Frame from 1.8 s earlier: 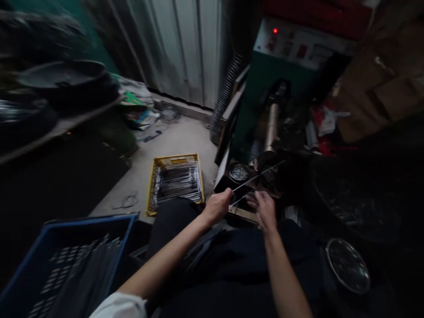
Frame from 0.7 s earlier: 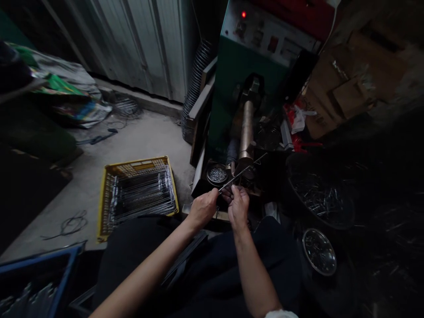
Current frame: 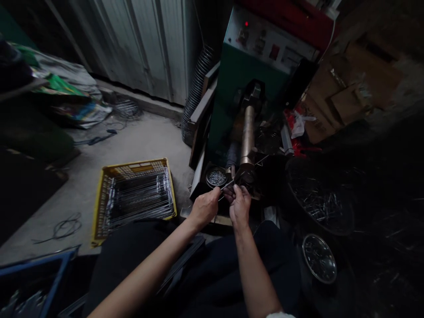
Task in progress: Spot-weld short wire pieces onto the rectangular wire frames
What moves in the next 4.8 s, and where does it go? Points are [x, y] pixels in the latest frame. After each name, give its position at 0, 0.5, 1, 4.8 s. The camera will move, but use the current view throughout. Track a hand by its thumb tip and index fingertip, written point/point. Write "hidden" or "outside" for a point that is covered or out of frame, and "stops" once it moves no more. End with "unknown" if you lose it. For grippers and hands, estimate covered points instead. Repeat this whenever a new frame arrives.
rectangular wire frame: [242, 177] [247, 177] [251, 178] hidden
short wire piece: [235, 185] [239, 182] [242, 181] hidden
left hand: [213, 196]/[218, 198] [219, 191]/[221, 193] [222, 187]/[224, 188] unknown
right hand: [235, 185]/[236, 187] [239, 183]/[239, 186] [242, 185]/[241, 189] [326, 201]/[324, 201]

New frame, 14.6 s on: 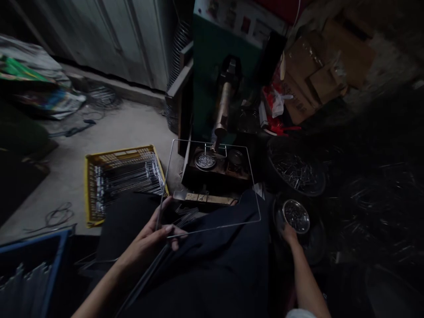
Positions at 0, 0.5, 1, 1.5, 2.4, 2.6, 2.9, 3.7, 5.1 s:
rectangular wire frame: [211, 184] [210, 182] [207, 183] [210, 182] [210, 153] [211, 132] [212, 128] [210, 126] hidden
U-shaped wire piece: [216, 152] [218, 154] [213, 151] [214, 148] [212, 124] [211, 108] [211, 105] [210, 103] hidden
straight wire rod: hidden [240, 194] [213, 182] [216, 184] [216, 157] [215, 136] [215, 131] [214, 131] hidden
left hand: [173, 226]/[170, 200] [177, 226]/[173, 197] [169, 225]/[167, 200] [169, 221]/[168, 198] [179, 185]/[173, 162] [183, 159]/[178, 140] [183, 150]/[178, 134] [182, 149]/[177, 134] unknown
right hand: [283, 230]/[281, 227] [249, 234]/[244, 211] [217, 231]/[208, 209] [218, 229]/[210, 209] [218, 189]/[217, 174] [218, 164]/[222, 157] [219, 156]/[221, 153] [246, 148]/[244, 151] [291, 209]/[289, 211]

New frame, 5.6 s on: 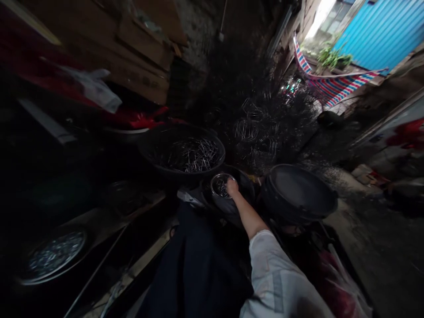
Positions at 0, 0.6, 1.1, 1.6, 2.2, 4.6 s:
short wire piece: hidden [76, 278] outside outside outside outside

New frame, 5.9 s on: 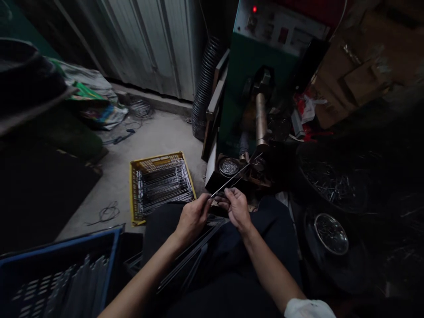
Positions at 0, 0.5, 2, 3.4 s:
rectangular wire frame: [232, 179] [244, 173] [249, 160] [149, 184]
short wire piece: [224, 193] [240, 184] [248, 167] hidden
left hand: [211, 200]/[213, 199] [227, 191]/[230, 187] [236, 176]/[239, 175] [130, 188]/[135, 185]
right hand: [225, 188]/[226, 191] [240, 179]/[239, 182] [250, 163]/[248, 167] [221, 233]/[223, 237]

